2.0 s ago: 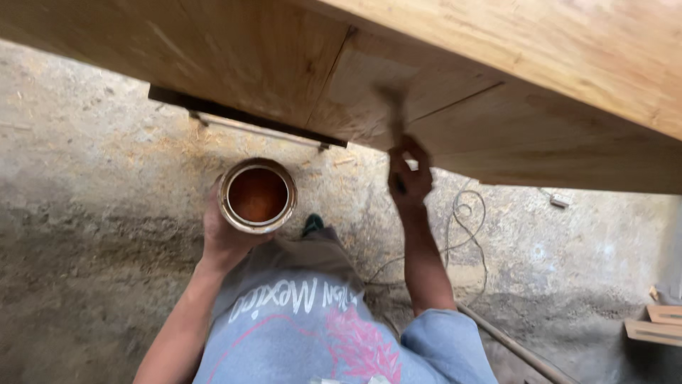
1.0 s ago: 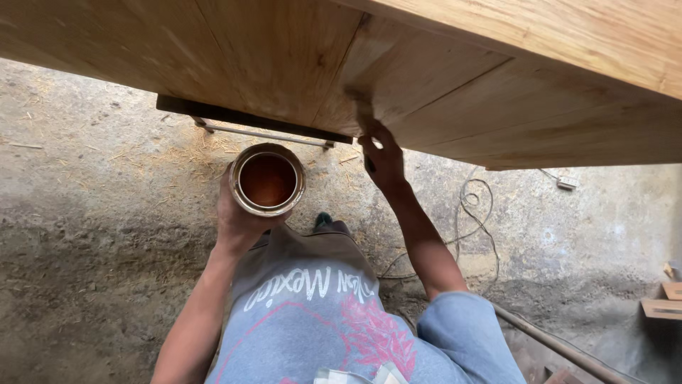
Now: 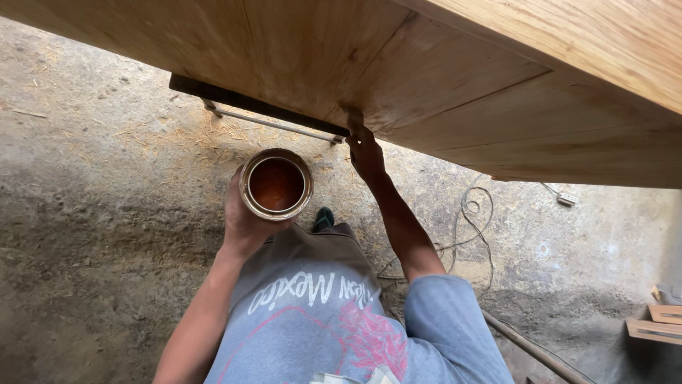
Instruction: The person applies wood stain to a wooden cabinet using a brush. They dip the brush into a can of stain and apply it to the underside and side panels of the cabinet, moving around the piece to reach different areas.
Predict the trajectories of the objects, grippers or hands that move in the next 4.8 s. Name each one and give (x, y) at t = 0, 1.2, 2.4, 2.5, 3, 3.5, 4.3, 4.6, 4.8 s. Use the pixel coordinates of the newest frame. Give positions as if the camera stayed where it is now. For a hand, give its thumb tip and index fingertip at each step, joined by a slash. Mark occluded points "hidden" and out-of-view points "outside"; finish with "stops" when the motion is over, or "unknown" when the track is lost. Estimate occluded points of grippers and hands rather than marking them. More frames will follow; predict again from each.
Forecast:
open metal can of wood stain: (276, 186) (270, 178) (343, 199) (356, 202) (416, 217) (422, 223) (398, 213) (408, 213) (409, 217)
paintbrush with yellow and black handle: (356, 130) (448, 103) (409, 227) (403, 222) (462, 218) (475, 228) (481, 232) (532, 174) (554, 159)
left hand: (299, 212)/(260, 168) (293, 210)/(253, 163) (330, 232)/(328, 169) (347, 232)/(343, 172) (408, 244)/(400, 191) (413, 246)/(410, 196) (403, 241)/(383, 190) (422, 242)/(405, 202) (426, 246)/(404, 206)
right hand: (348, 143)/(347, 136) (422, 118)/(420, 124) (420, 231)/(424, 224) (412, 226)/(415, 218) (457, 219)/(461, 211) (469, 225)/(476, 219) (496, 231)/(496, 224) (530, 192)/(542, 186) (539, 173)/(550, 172)

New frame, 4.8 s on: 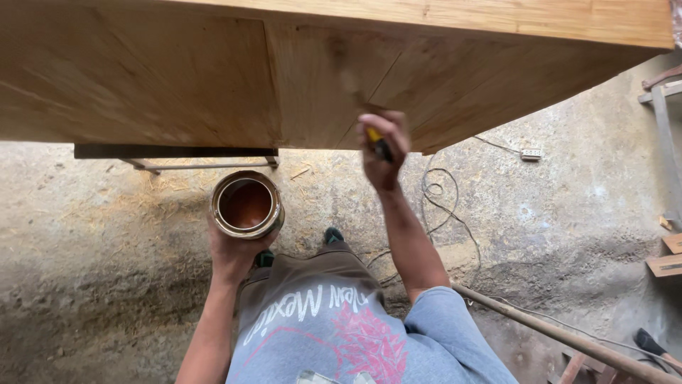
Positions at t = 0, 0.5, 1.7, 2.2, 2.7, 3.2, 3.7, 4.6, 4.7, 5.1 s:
open metal can of wood stain: (246, 206) (250, 209) (245, 220) (236, 219) (224, 220) (219, 225) (228, 219) (254, 210) (259, 213) (279, 211)
paintbrush with yellow and black handle: (362, 105) (403, 104) (371, 102) (327, 123) (305, 127) (324, 99) (346, 94) (371, 136) (358, 146) (439, 108)
left hand: (280, 231)/(234, 196) (281, 229)/(230, 200) (279, 235)/(222, 207) (272, 238)/(208, 209) (261, 240)/(190, 213) (252, 242)/(199, 216) (259, 236)/(212, 206) (285, 229)/(240, 200) (289, 230)/(248, 201) (307, 227)/(265, 199)
right hand: (358, 123)/(365, 119) (396, 123)/(393, 128) (367, 117)/(366, 121) (329, 136)/(326, 137) (309, 136)/(306, 135) (327, 115)/(325, 120) (353, 112)/(342, 115) (367, 150)/(369, 142) (358, 155)/(356, 155) (436, 128)/(432, 130)

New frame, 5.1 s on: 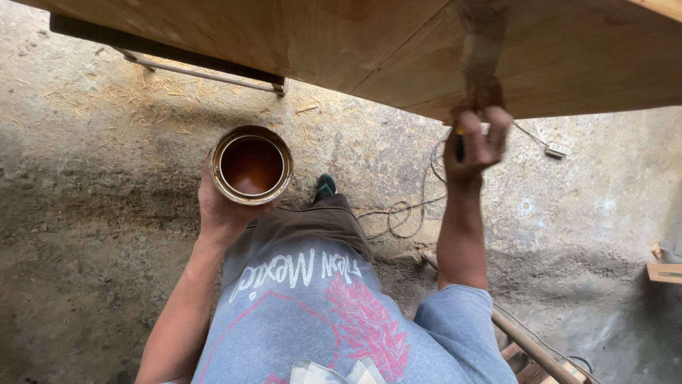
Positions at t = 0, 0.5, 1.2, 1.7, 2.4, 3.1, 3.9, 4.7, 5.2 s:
open metal can of wood stain: (252, 166) (261, 164) (256, 148) (266, 159) (260, 164) (252, 157) (252, 145) (254, 182) (255, 188)
paintbrush with yellow and black handle: (475, 85) (446, 87) (394, 105) (281, 172) (283, 165) (326, 175) (346, 146) (343, 90) (339, 94)
left hand: (281, 191)/(236, 150) (290, 193)/(250, 144) (275, 182)/(232, 125) (276, 191)/(229, 132) (268, 195)/(223, 135) (261, 190)/(220, 133) (275, 163)/(222, 126) (270, 201)/(234, 166) (269, 205)/(235, 172)
right hand: (463, 109)/(457, 111) (424, 105)/(428, 99) (394, 119)/(397, 119) (283, 174)/(288, 164) (284, 166)/(287, 159) (329, 182)/(336, 174) (360, 154)/(360, 144) (339, 108)/(334, 110) (338, 99)/(331, 100)

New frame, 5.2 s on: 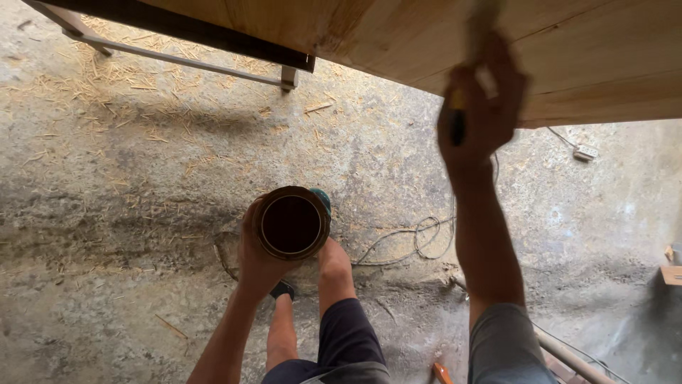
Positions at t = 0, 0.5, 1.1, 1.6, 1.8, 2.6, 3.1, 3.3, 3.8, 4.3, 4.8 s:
open metal can of wood stain: (291, 224) (289, 208) (296, 203) (315, 203) (318, 206) (315, 210) (321, 214) (316, 215) (321, 205) (324, 210) (330, 223)
paintbrush with yellow and black handle: (470, 64) (429, 53) (359, 96) (379, 100) (407, 98) (438, 89) (494, 92) (515, 94) (429, 106) (420, 107) (471, 109)
left hand: (313, 249)/(259, 199) (311, 237)/(254, 189) (316, 226)/(265, 179) (331, 225)/(287, 178) (333, 225)/(292, 177) (330, 234)/(286, 185) (335, 240)/(292, 189) (333, 240)/(287, 188) (335, 233)/(297, 183) (339, 233)/(297, 182) (344, 246)/(308, 194)
right hand: (462, 74)/(455, 74) (422, 77)/(421, 82) (355, 108)/(357, 102) (374, 112)/(374, 104) (404, 119)/(400, 116) (436, 106)/(428, 99) (492, 96)/(485, 90) (515, 93)/(516, 94) (417, 122)/(415, 121) (419, 128)/(416, 122) (461, 102)/(459, 108)

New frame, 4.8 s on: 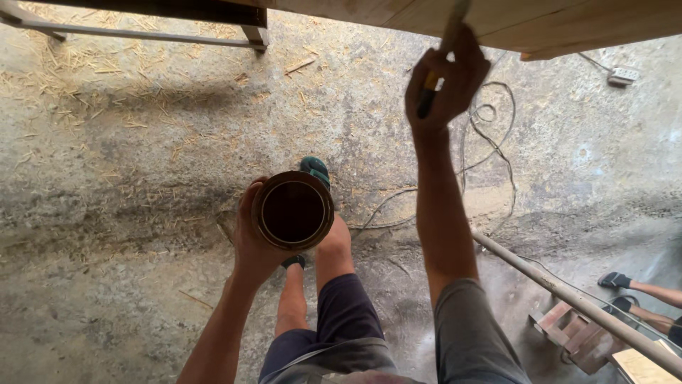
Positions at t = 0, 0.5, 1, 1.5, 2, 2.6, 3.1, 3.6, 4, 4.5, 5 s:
open metal can of wood stain: (293, 211) (289, 216) (286, 223) (278, 223) (273, 210) (269, 217) (245, 237) (246, 254) (244, 287) (234, 273) (194, 261)
paintbrush with yellow and black handle: (444, 53) (416, 45) (459, 45) (422, 34) (369, 49) (425, 70) (322, 44) (331, 37) outside outside (301, 28)
left hand: (314, 233)/(260, 184) (310, 240)/(252, 193) (306, 247)/(244, 202) (301, 241)/(237, 200) (293, 229)/(236, 186) (291, 237)/(229, 193) (272, 256)/(204, 215) (272, 270)/(200, 238) (271, 308)/(197, 272) (273, 293)/(178, 255) (259, 278)/(97, 254)
right hand: (431, 45)/(430, 53) (418, 67)/(412, 69) (439, 57)/(432, 59) (409, 46)/(407, 53) (377, 68)/(371, 66) (422, 85)/(424, 84) (326, 71)/(322, 63) (336, 61)/(329, 62) (432, 21)/(427, 10) (264, 38)/(265, 41) (304, 56)/(293, 50)

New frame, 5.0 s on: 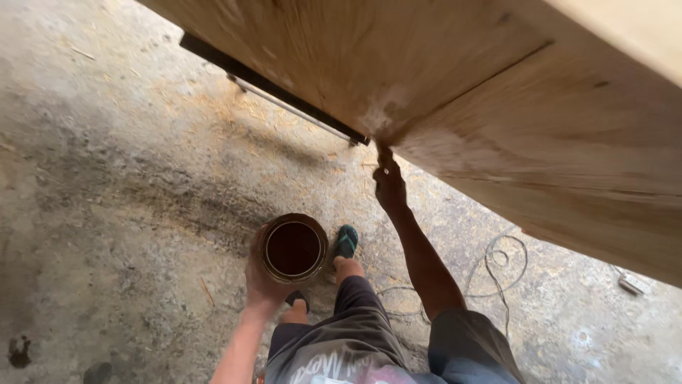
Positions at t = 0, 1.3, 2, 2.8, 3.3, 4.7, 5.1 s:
open metal can of wood stain: (293, 249) (223, 234) (209, 184) (373, 256) (460, 323) (460, 323) (514, 330)
paintbrush with yellow and black handle: (384, 164) (400, 170) (392, 221) outside outside outside outside
left hand: (312, 272)/(265, 226) (250, 272)/(199, 212) (231, 225)/(194, 156) (356, 298)/(378, 220) (440, 353)/(449, 285) (440, 352)/(452, 284) (512, 369)/(506, 302)
right hand: (379, 177)/(374, 172) (391, 191)/(392, 185) (385, 228)/(386, 223) outside outside outside outside

